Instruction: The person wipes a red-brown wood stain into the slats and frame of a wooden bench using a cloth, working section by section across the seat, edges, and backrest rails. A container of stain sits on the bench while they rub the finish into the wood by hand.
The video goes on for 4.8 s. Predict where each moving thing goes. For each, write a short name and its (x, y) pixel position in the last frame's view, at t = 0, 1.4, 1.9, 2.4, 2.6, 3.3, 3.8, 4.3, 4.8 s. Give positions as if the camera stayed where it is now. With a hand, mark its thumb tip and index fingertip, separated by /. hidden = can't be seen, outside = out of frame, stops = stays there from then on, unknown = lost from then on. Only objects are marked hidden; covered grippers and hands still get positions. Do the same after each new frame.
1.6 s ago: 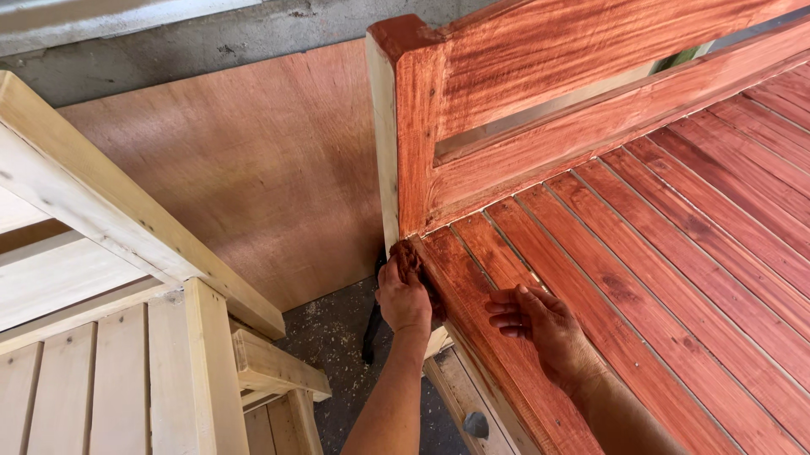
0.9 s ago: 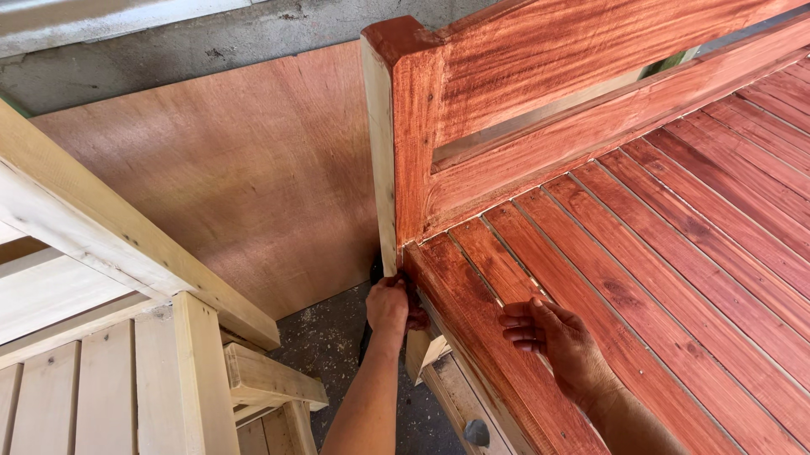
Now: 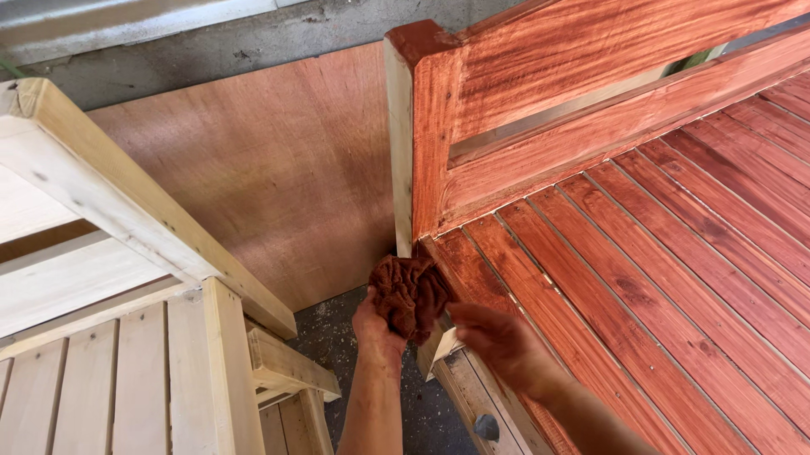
red-brown stained cloth: (409, 294) (381, 303) (439, 367) (440, 352) (441, 344) (443, 348) (441, 340) (439, 345) (437, 350)
left hand: (372, 286)/(397, 268) (342, 258)/(351, 250) (419, 291)/(421, 282) (426, 276)/(425, 272) (417, 273)/(412, 271) (422, 271)/(424, 269) (424, 248)/(423, 253) (421, 264)/(421, 268) (421, 278)/(421, 283)
right hand: (460, 333)/(451, 307) (393, 358)/(396, 331) (429, 349)/(432, 344) (430, 347)/(434, 338) (429, 344)/(435, 340) (427, 343)/(433, 326) (424, 338)/(427, 315) (423, 342)/(429, 322) (426, 345)/(426, 336)

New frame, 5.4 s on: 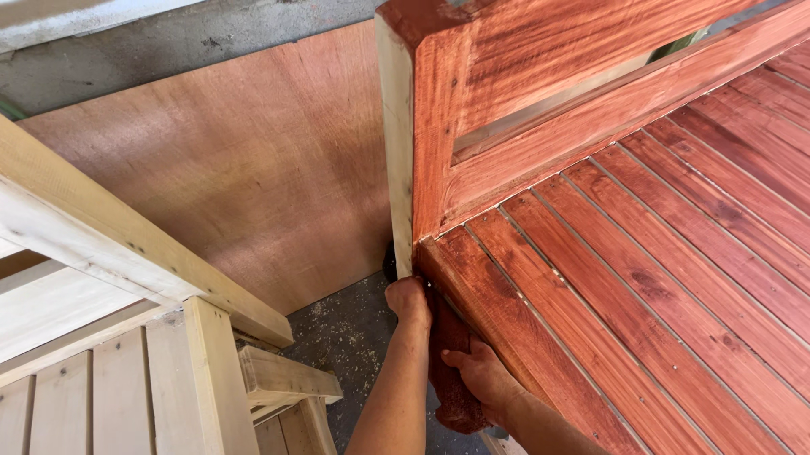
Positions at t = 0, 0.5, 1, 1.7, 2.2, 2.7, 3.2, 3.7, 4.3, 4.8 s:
left hand: (417, 278)/(419, 277) (417, 265)/(417, 261) (420, 244)/(415, 235) (418, 268)/(417, 266) (419, 285)/(423, 284) (416, 272)/(415, 268) (434, 227)/(430, 221) (433, 253)/(429, 243) (416, 260)/(418, 238) (434, 265)/(423, 238)
right hand: (443, 349)/(441, 336) (439, 350)/(435, 332) (439, 342)/(440, 319) (420, 353)/(417, 334) (424, 353)/(423, 340) (431, 342)/(427, 322) (443, 329)/(434, 304) (430, 331)/(418, 316) (434, 332)/(430, 319) (441, 329)/(429, 311)

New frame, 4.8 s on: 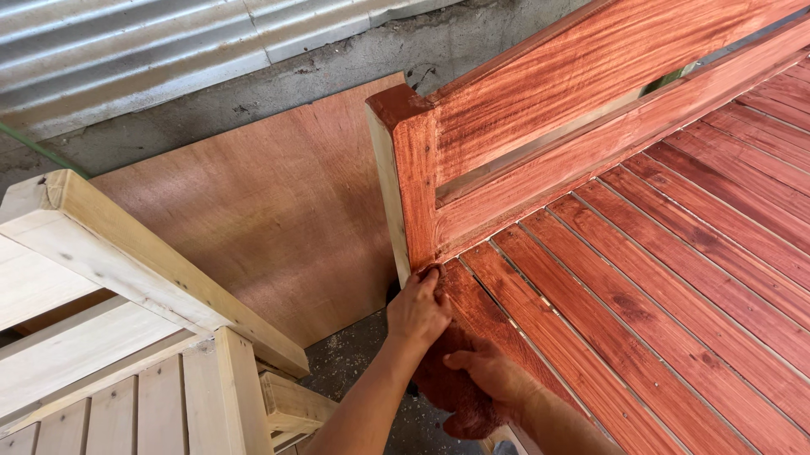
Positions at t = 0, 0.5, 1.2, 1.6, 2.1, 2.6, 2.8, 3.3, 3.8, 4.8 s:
red-brown stained cloth: (451, 377) (459, 363) (479, 391) (465, 340) (449, 355) (472, 323) (474, 325) (508, 370) outside (494, 349)
left hand: (439, 298)/(429, 273) (425, 294)/(424, 280) (459, 342)/(472, 328) (402, 302)/(395, 298) (408, 319)/(432, 311) (436, 278)/(424, 286) (442, 276)/(420, 283) (476, 327)/(452, 319) (544, 398)/(498, 380) (477, 302)/(426, 294)
right hand: (446, 357)/(435, 342) (465, 338)/(453, 332) (470, 369)/(462, 360) (452, 334)/(444, 316) (444, 371)/(429, 343) (462, 315)/(456, 301) (466, 322)/(458, 306) (511, 383)/(501, 366) outside/(571, 445) (502, 355)/(489, 339)

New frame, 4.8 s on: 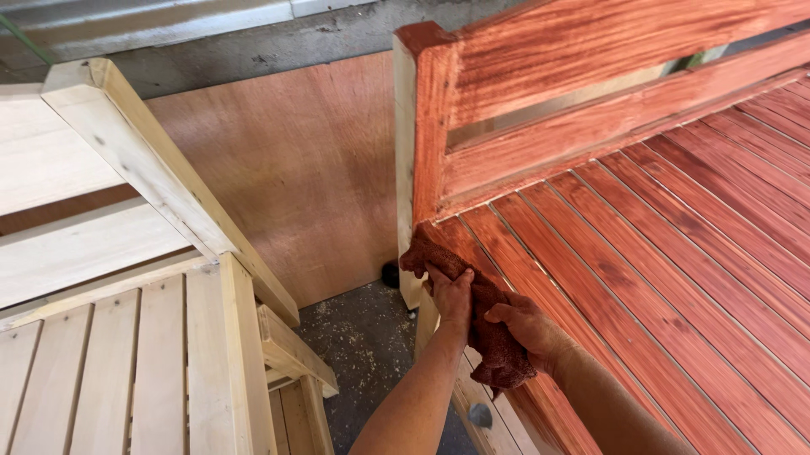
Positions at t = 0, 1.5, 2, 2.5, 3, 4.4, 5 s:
red-brown stained cloth: (482, 312) outside outside (568, 437) (511, 361) outside outside
left hand: (471, 269)/(422, 258) (537, 375)/(500, 370) (572, 417)/(541, 407) (517, 337)/(497, 336) (476, 271)/(452, 275) outside/(571, 451) (576, 426)/(541, 414)
right hand: (490, 314)/(478, 301) outside outside (577, 438)/(566, 414) (521, 363)/(516, 341) outside outside

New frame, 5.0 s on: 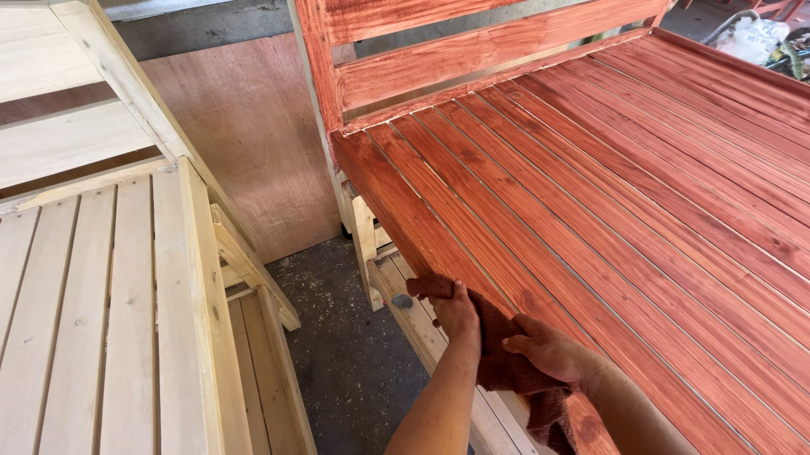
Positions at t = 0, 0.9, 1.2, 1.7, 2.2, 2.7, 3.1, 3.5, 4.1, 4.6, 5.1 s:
red-brown stained cloth: (499, 348) (436, 277) (419, 250) (392, 216) (384, 208) (402, 235) (433, 273) (473, 321) (502, 355) (452, 299) (412, 248)
left hand: (457, 280)/(439, 284) (402, 217)/(384, 223) (391, 199)/(364, 204) (370, 175)/(349, 179) (364, 163)/(333, 171) (375, 184)/(360, 194) (404, 210)/(390, 216) (436, 251)/(416, 254) (452, 281)/(445, 284) (416, 235)/(405, 247) (383, 191)/(381, 201)
right hand: (504, 339)/(501, 330) (439, 262)/(449, 253) (420, 241)/(427, 236) (394, 216)/(404, 211) (401, 209)/(406, 207) (419, 236)/(425, 241) (457, 278)/(462, 283) (501, 329)/(508, 333) (527, 356)/(531, 356) (474, 295)/(480, 297) (426, 246)/(437, 249)

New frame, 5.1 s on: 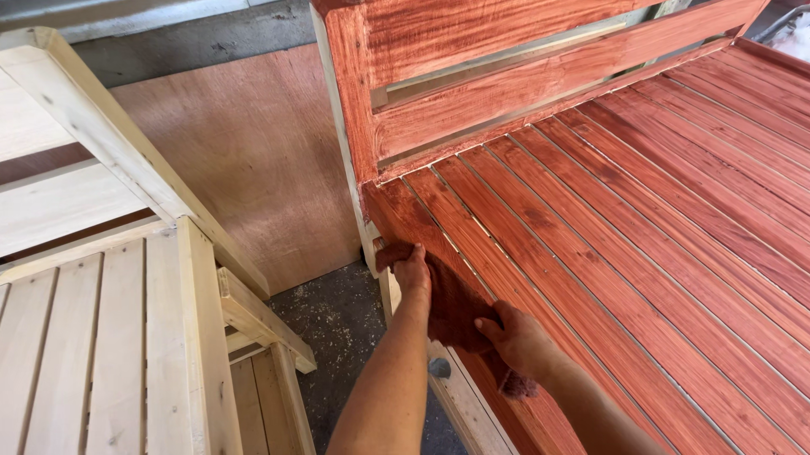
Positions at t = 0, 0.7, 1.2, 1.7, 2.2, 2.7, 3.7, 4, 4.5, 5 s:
red-brown stained cloth: (456, 311) (474, 339) (554, 446) outside outside (550, 431) outside outside outside outside
left hand: (419, 237)/(414, 244) (440, 269)/(429, 273) (500, 348)/(466, 338) outside outside (505, 344)/(489, 338) (589, 452)/(530, 424) outside outside (560, 405)/(523, 406)
right hand: (477, 320)/(489, 318) (505, 361)/(516, 363) outside outside outside outside outside outside outside outside

